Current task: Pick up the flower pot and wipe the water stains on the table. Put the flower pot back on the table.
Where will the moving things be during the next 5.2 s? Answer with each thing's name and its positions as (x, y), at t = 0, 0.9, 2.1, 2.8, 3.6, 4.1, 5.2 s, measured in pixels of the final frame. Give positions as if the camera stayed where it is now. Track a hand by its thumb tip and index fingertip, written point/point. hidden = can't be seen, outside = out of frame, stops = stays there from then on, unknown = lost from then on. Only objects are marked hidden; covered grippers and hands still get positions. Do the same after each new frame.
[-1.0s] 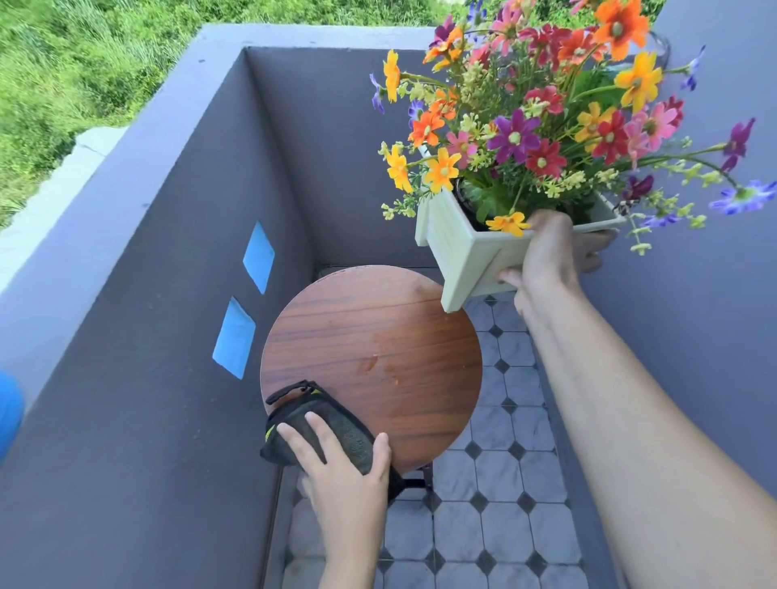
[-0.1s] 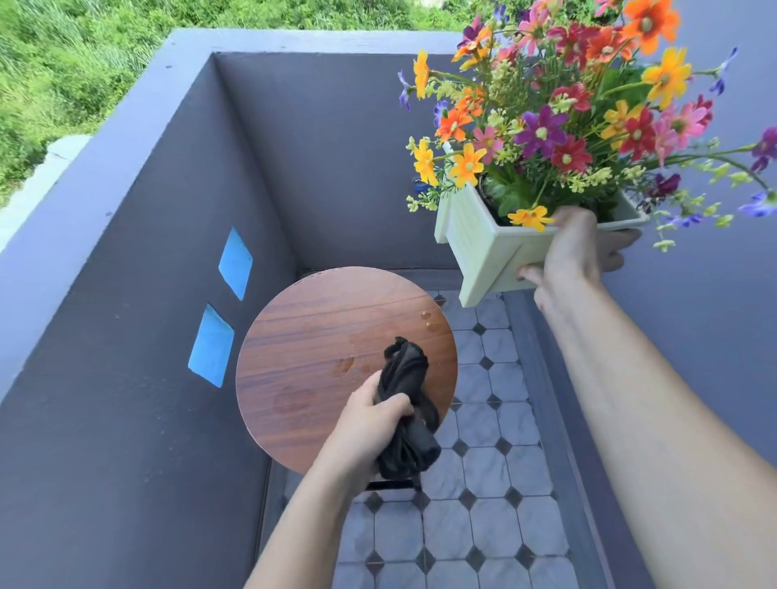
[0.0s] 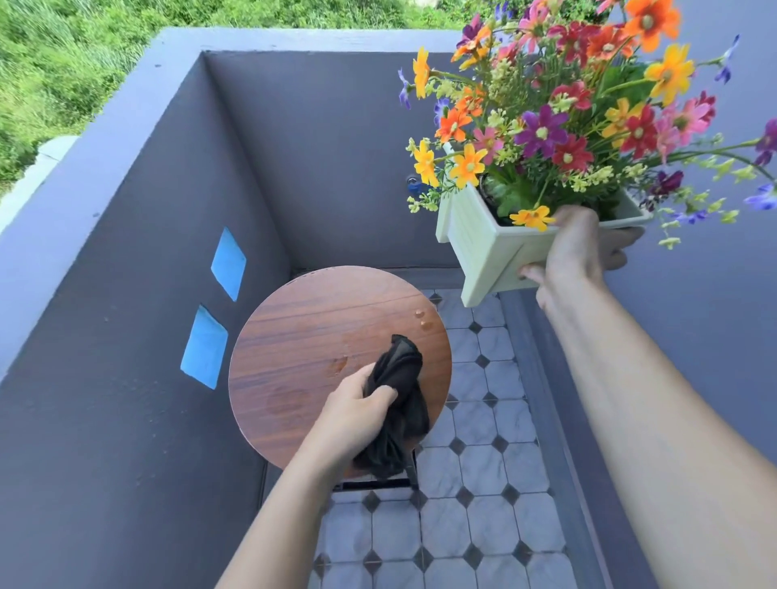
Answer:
white planter with colorful flowers: (544, 180) (538, 195) (537, 194) (547, 191) (481, 190) (423, 199) (332, 321)
black rag with yellow patch: (392, 407) (365, 417) (252, 383) (393, 314) (339, 456) (278, 479) (264, 398)
left hand: (393, 393)/(416, 380) (389, 432)/(389, 409) (272, 362)/(252, 338) (427, 311)/(430, 285) (351, 480)/(394, 466) (265, 470)/(267, 402) (254, 323)/(271, 322)
right hand: (560, 220)/(585, 228) (554, 234)/(602, 234) (554, 229)/(621, 234) (561, 225)/(628, 227) (499, 228)/(568, 228) (441, 241)/(495, 237) (332, 342)/(428, 318)

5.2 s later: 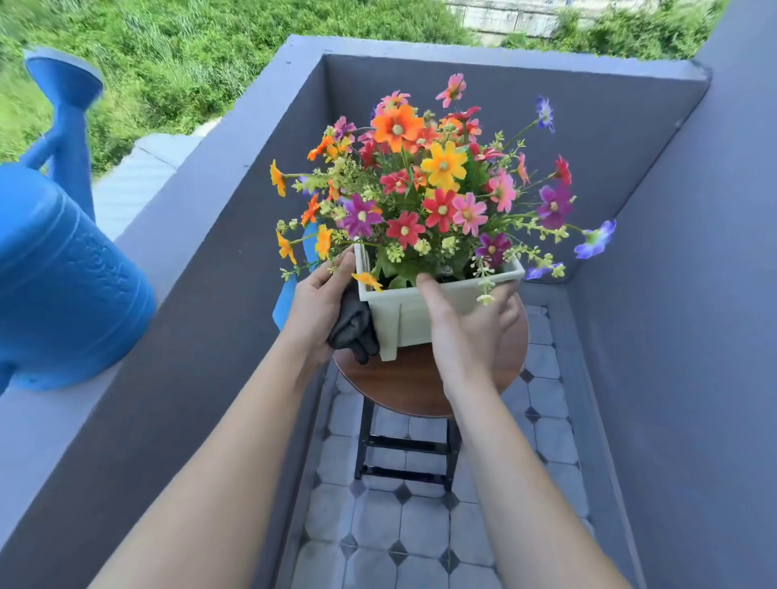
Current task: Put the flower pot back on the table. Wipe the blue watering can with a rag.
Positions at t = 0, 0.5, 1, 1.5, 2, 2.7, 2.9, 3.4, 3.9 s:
white planter with colorful flowers: (431, 255) (435, 265) (421, 277) stops
black rag with yellow patch: (352, 325) (353, 319) (323, 337) (143, 264) hidden outside outside (15, 224) outside
blue watering can: (61, 273) (61, 273) (61, 273) (61, 273) (61, 273) (61, 273) (61, 273) outside outside
left hand: (355, 254)/(368, 258) (354, 249)/(367, 258) (322, 304)/(317, 282) (119, 177)/(77, 165) unknown
right hand: (428, 274)/(513, 274) (448, 296)/(486, 297) (417, 358)/(454, 343) (159, 152)/(104, 215) unknown

